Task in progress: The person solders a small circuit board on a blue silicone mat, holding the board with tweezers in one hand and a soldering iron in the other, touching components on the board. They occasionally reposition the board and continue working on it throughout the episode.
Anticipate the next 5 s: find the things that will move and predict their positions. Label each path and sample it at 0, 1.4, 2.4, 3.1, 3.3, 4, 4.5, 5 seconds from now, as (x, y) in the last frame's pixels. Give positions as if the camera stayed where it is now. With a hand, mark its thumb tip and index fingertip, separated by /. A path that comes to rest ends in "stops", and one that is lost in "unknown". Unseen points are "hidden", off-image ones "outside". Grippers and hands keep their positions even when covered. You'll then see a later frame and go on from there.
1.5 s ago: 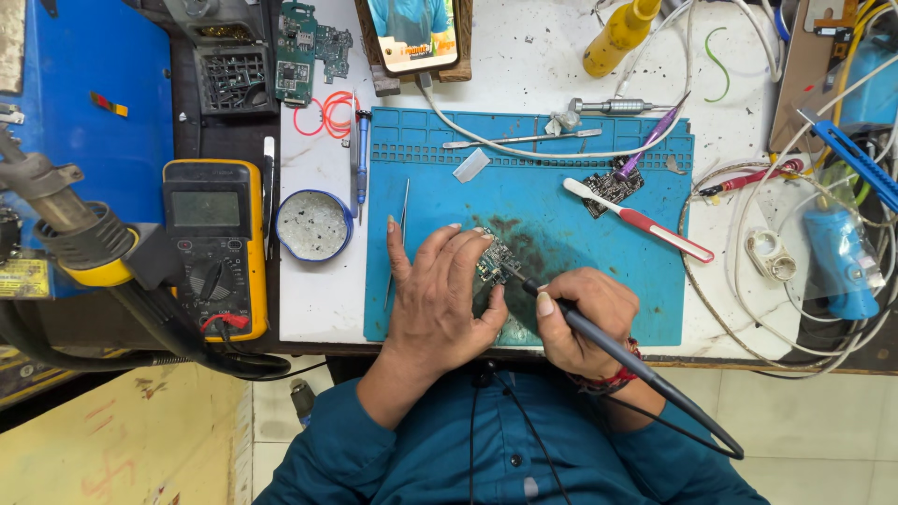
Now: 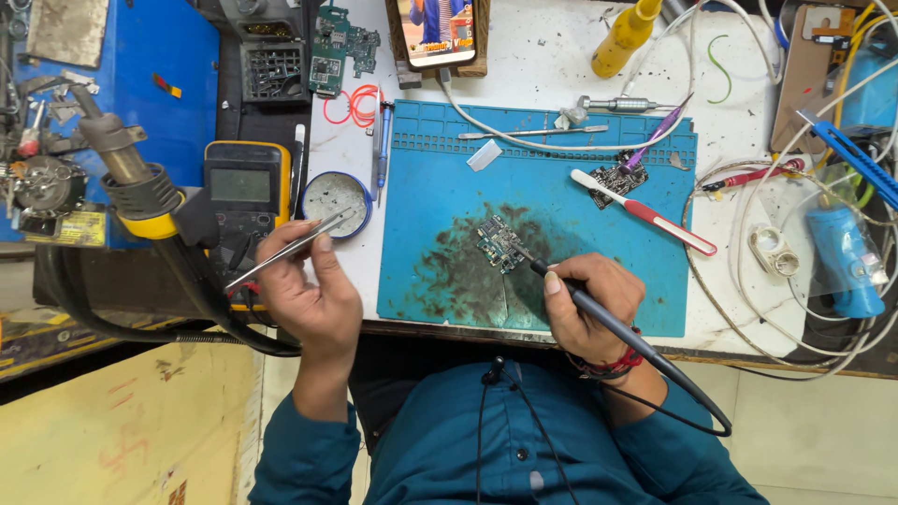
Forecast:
metal tweezers: (288, 250) (439, 256) (450, 266) stops
left hand: (322, 237)/(303, 227) (468, 257)/(464, 247) (477, 266)/(474, 256) stops
right hand: (550, 271)/(559, 276) (560, 277)/(567, 284) (550, 286)/(559, 297) (548, 286)/(557, 297) (549, 286)/(559, 297) (556, 282)/(568, 278) (556, 291)/(561, 291) (553, 289)/(559, 293)

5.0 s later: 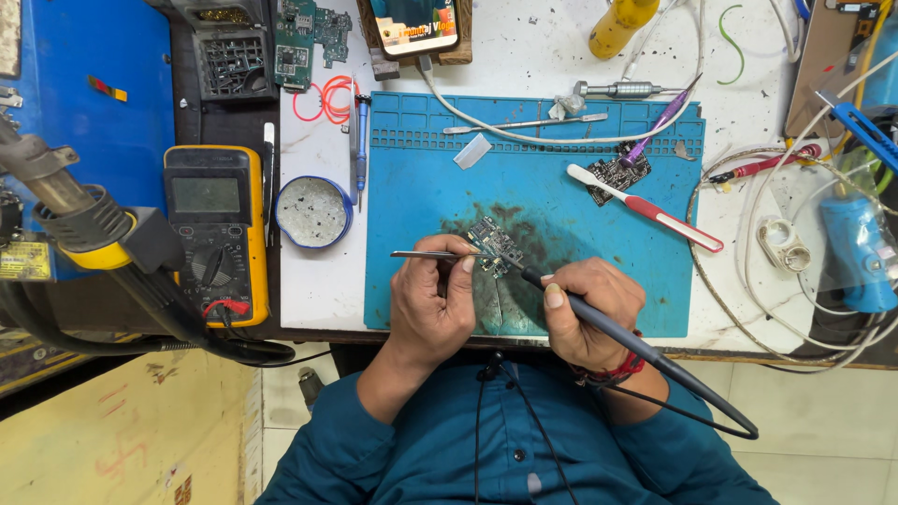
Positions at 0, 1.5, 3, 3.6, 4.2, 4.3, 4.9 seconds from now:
dark grey soldering iron: (592, 314) (591, 314) (529, 271) (595, 289) (587, 300) stops
right hand: (549, 282)/(555, 285) (550, 281)/(557, 285) (498, 275)/(511, 236) (552, 266)/(564, 250) (541, 275)/(551, 271) stops

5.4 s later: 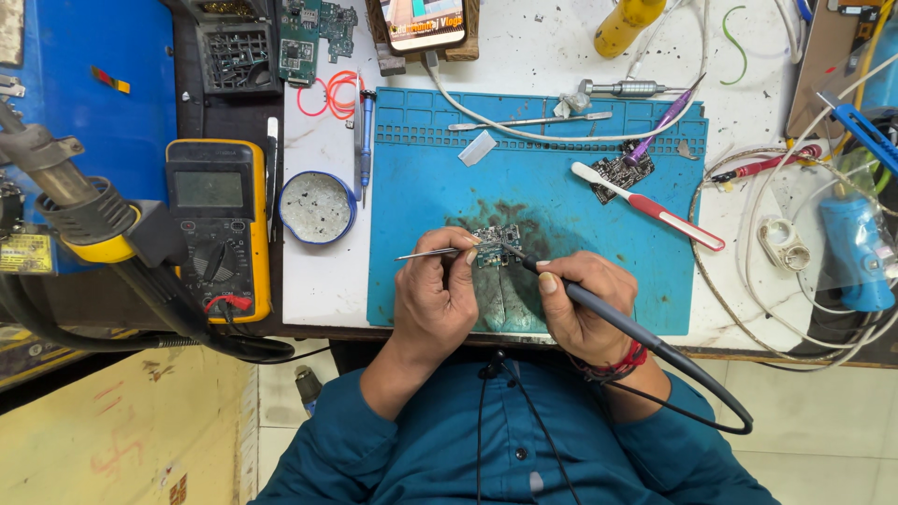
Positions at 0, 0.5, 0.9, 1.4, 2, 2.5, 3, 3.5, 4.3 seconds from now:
dark grey soldering iron: (586, 299) (553, 286) (557, 271) (593, 290) (592, 290) (592, 290) (590, 290) (547, 281) (581, 304)
right hand: (543, 272)/(549, 270) (522, 261)/(530, 238) (527, 256)/(541, 228) (541, 277)/(557, 258) (537, 276)/(553, 259) (537, 276)/(553, 259) (540, 274)/(555, 257) (524, 256)/(523, 237) (537, 283)/(548, 269)

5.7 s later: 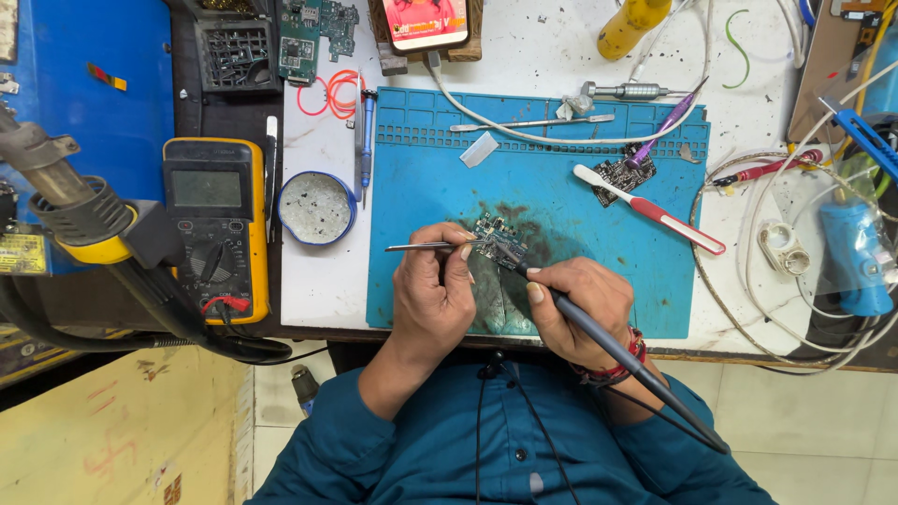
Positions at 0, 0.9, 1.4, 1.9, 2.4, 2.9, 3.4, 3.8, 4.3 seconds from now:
small green circuit board: (498, 240) (499, 240) (499, 240) (499, 240) (498, 239) (498, 237) (494, 232) (492, 217) (496, 221)
metal tweezers: (434, 245) (433, 247) (433, 247) (434, 247) (434, 244) (432, 241) (416, 232) (414, 225) (427, 223)
dark grey soldering iron: (575, 314) (576, 314) (574, 317) (576, 313) (575, 311) (572, 310) (582, 293) (525, 271) (559, 299)
left hand: (467, 247)/(462, 236) (465, 246)/(460, 235) (466, 247)/(461, 236) (467, 247)/(460, 235) (466, 245)/(461, 234) (464, 241)/(459, 229) (450, 232)/(442, 219) (448, 225)/(435, 212) (457, 225)/(445, 214)
right hand: (531, 280)/(538, 274) (531, 282)/(538, 277) (530, 281)/(537, 276) (530, 282)/(537, 275) (532, 281)/(536, 273) (527, 278)/(532, 270) (535, 258)/(540, 239) (497, 255)/(510, 216) (523, 268)/(532, 257)

